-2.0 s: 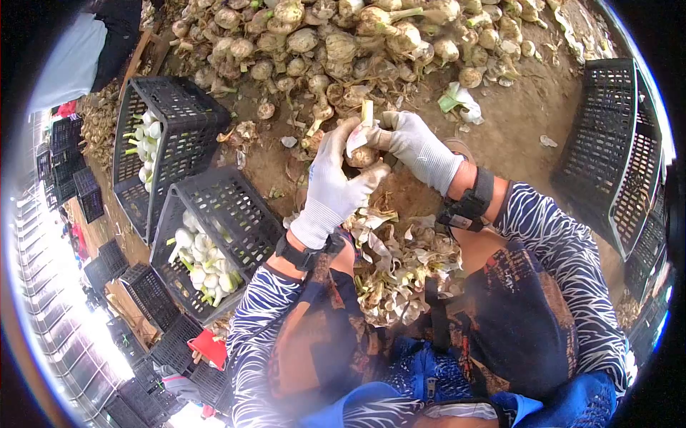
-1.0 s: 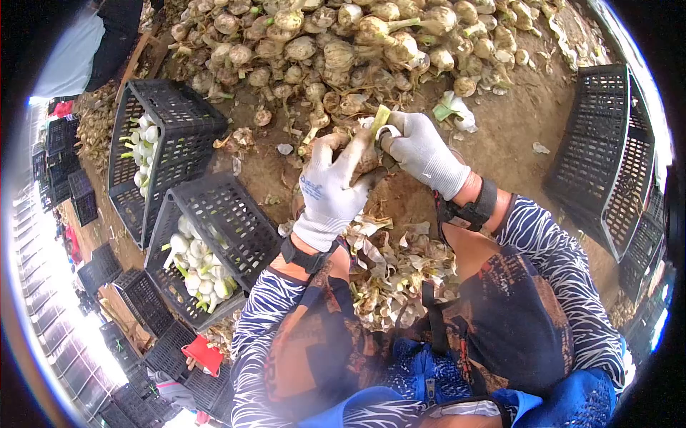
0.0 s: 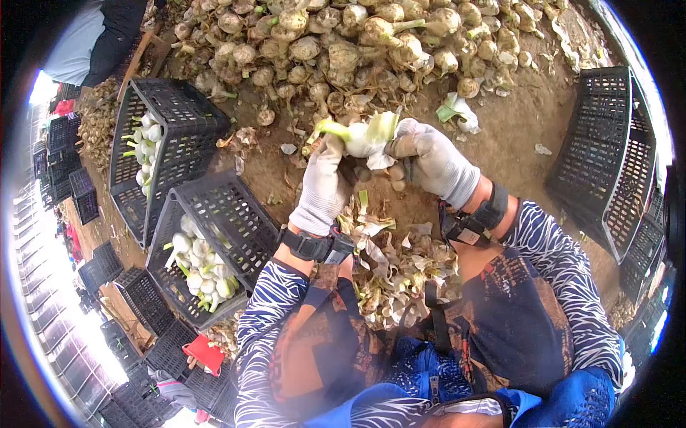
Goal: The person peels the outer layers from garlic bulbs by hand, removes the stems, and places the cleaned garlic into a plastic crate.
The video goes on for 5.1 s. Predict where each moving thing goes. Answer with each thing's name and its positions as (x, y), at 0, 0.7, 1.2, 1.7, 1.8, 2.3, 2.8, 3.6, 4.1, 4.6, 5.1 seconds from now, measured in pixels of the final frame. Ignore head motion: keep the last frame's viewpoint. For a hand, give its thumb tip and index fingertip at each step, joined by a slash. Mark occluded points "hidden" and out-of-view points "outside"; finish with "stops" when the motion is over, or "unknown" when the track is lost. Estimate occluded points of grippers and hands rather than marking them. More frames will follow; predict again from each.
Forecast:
garlic bulb: (359, 139) (344, 173) (296, 161) (275, 168) (268, 178) (311, 184) (370, 194) (360, 185) (362, 175) (349, 202) (362, 221)
garlic bulb: (312, 150) (312, 150) (312, 150) (312, 150) (312, 150) (329, 153) (369, 153) (368, 148) (365, 128) (371, 171) (406, 205)
left hand: (334, 135)/(355, 121) (330, 156)/(348, 130) (270, 148)/(306, 117) (258, 160)/(260, 139) (260, 165)/(255, 149) (330, 154)/(314, 139) (379, 167)/(363, 132) (348, 137)/(357, 129) (352, 131)/(365, 127) (347, 159)/(372, 152) (389, 202)/(401, 186)
right hand: (389, 155)/(379, 152) (424, 113)/(422, 109) (414, 209)/(410, 192) (374, 274)/(375, 267) (391, 272)/(382, 258) (380, 169)/(380, 155) (376, 138)/(374, 137) (394, 140)/(388, 136) (387, 156)/(378, 151) (408, 173)/(412, 174) (410, 121)/(399, 120)

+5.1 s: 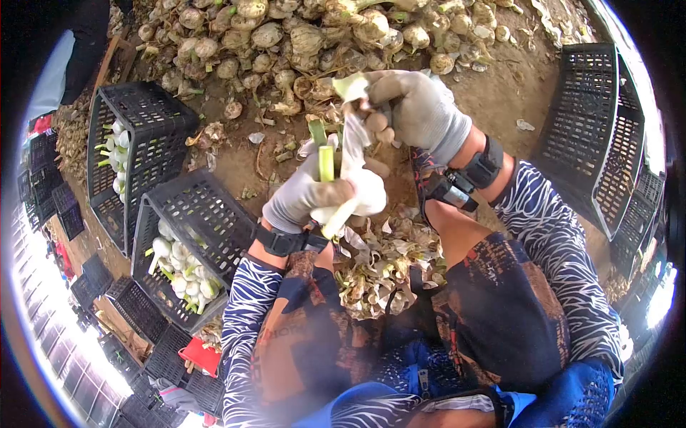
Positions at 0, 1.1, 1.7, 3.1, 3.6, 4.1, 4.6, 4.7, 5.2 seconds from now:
garlic bulb: (327, 212) (315, 148) hidden hidden hidden hidden hidden hidden hidden
garlic bulb: (366, 193) (299, 127) hidden hidden hidden hidden hidden hidden hidden
garlic bulb: hidden hidden hidden (299, 132) (297, 132) (298, 125) (301, 125) (304, 126) (322, 145)
left hand: (353, 189)/(369, 171) (343, 140)/(324, 101) (185, 120)/(187, 116) (321, 142)/(288, 113) (319, 142)/(287, 116) (279, 121)/(301, 112) (268, 119)/(298, 114) (272, 122)/(302, 116) (288, 138)/(321, 128)
right hand: (374, 98)/(362, 99) (352, 87)/(344, 97) (369, 113)/(362, 108) (291, 116)/(302, 112) (311, 121)/(307, 122) (328, 113)/(318, 111) (332, 109)/(324, 110) (340, 108)/(332, 107) (359, 92)/(351, 96)

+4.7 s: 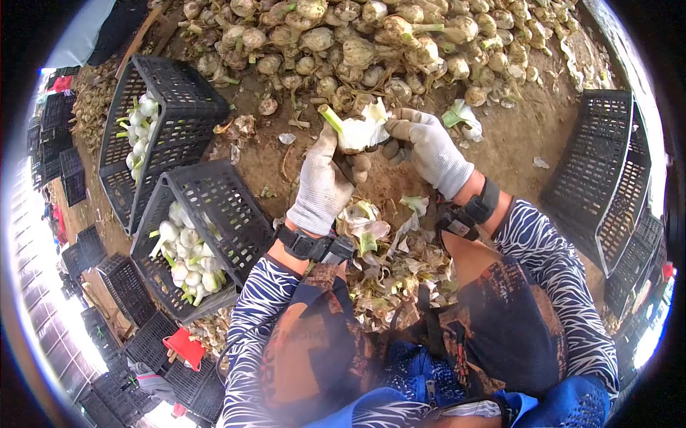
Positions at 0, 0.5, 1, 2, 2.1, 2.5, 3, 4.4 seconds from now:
garlic bulb: (353, 135) (366, 156) (360, 159) (365, 156) (365, 158) (363, 153) (367, 142) (299, 151)
left hand: (322, 125)/(351, 124) (335, 144)/(366, 140) (341, 138)/(363, 138) (348, 140)/(354, 139) (349, 137)/(355, 139) (338, 148)/(351, 138) (354, 144)/(353, 128) (285, 134)/(296, 117)
right hand: (389, 123)/(382, 122) (406, 112)/(398, 115) (368, 178)/(372, 136) (385, 153)/(384, 147) (386, 144)/(387, 137) (385, 144)/(382, 140) (396, 145)/(393, 140) (398, 192)/(382, 179)

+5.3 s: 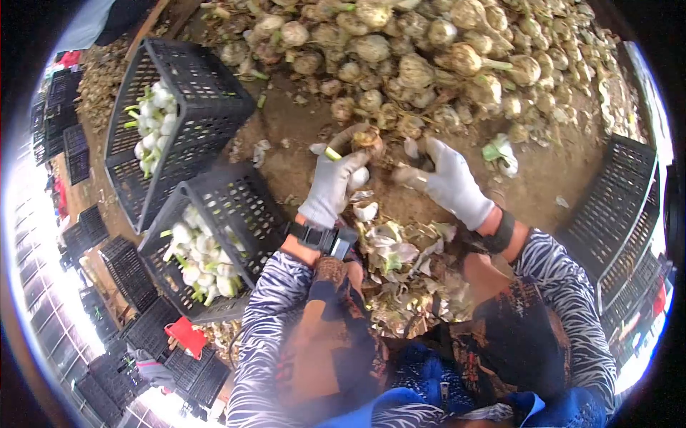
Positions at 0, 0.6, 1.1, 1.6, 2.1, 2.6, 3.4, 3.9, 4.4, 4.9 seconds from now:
garlic bulb: (358, 177) (392, 209) (417, 238) (404, 221) (392, 235) (401, 246) (403, 239) (395, 233) (391, 232) (393, 223)
pinkish garlic bulb: (367, 141) (411, 187) (434, 204) (418, 188) (414, 215) (432, 226) (429, 227) (422, 218) (418, 213) (409, 199)
left hand: (373, 148)/(366, 129) (425, 199)/(405, 163) (413, 194)/(438, 196) (404, 183)/(411, 172) (385, 205)/(405, 207) (411, 222)/(429, 201) (429, 216)/(424, 206) (412, 204)/(418, 199) (407, 203)/(417, 197) (399, 185)/(409, 177)
right hand: (397, 174)/(413, 157) (428, 168)/(419, 167) (449, 183)/(452, 165) (440, 210)/(432, 194) (448, 198)/(439, 200) (462, 146)/(462, 128) (449, 217)/(446, 208) (448, 217)/(445, 205) (442, 207)/(439, 197) (444, 196)/(445, 187)

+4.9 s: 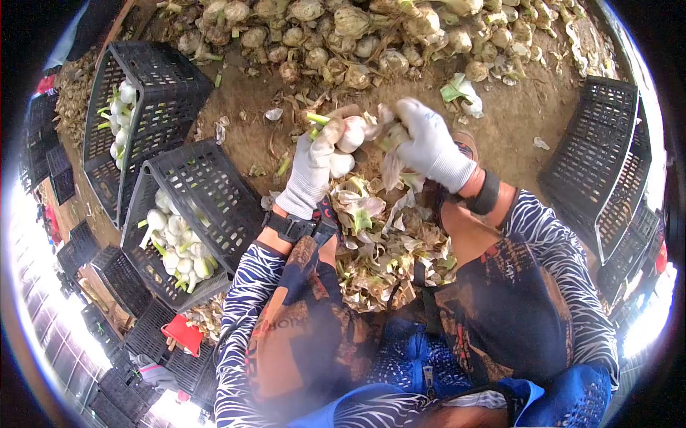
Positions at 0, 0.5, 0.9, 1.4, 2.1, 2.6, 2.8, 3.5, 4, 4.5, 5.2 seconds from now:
garlic bulb: (340, 164) (301, 169) (162, 145) hidden hidden hidden hidden hidden hidden hidden hidden
pinkish garlic bulb: (350, 134) (295, 135) (137, 127) hidden hidden hidden hidden hidden hidden hidden hidden
garlic bulb: hidden hidden hidden hidden (329, 86) (367, 112) (361, 110) (359, 114) (341, 108) (337, 112) (346, 121)
left hand: (335, 119)/(353, 116) (271, 127)/(320, 108) (124, 146)/(143, 107) (330, 86)/(322, 74) (317, 69)/(325, 73) (383, 124)/(364, 96) (365, 114)/(357, 97) (340, 103)/(372, 108) (311, 95)/(354, 99) (324, 112)/(352, 98) (323, 102)/(349, 93)
right hand: (393, 130)/(393, 121) (395, 174)/(373, 152) (387, 157)/(379, 151) (373, 166)/(376, 168) (412, 116)/(386, 105) (377, 95)/(375, 98) (385, 96)/(374, 99) (376, 99)/(374, 98) (363, 107)/(357, 85) (366, 108)/(357, 100) (399, 95)/(395, 82)

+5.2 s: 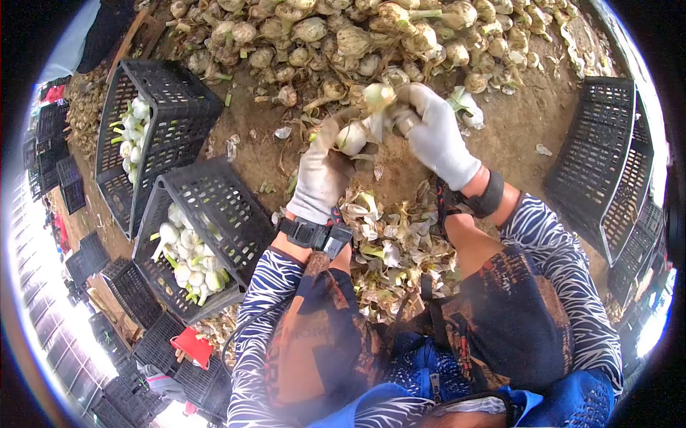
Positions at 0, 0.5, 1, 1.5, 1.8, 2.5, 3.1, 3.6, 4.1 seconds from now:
garlic bulb: (350, 138) (314, 151) (327, 96) (358, 157) (370, 145) (379, 171) (364, 164) (345, 183) (346, 171)
garlic bulb: (334, 90) (334, 90) (354, 99) (373, 108) (383, 117) (376, 125) (368, 125) (354, 148) (356, 125)
left hand: (329, 121)/(353, 112) (297, 134)/(302, 113) (338, 82)/(322, 85) (354, 108)/(360, 91) (403, 128)/(382, 103) (376, 124)/(373, 109) (346, 109)/(373, 131) (323, 126)/(377, 142) (339, 133)/(351, 117)
right hand: (399, 112)/(396, 99) (427, 131)/(421, 125) (383, 204)/(379, 187) (392, 108)/(384, 106) (396, 110)/(389, 109) (391, 124)/(386, 119) (393, 127)/(390, 116) (382, 126)/(375, 131) (386, 128)/(372, 130)

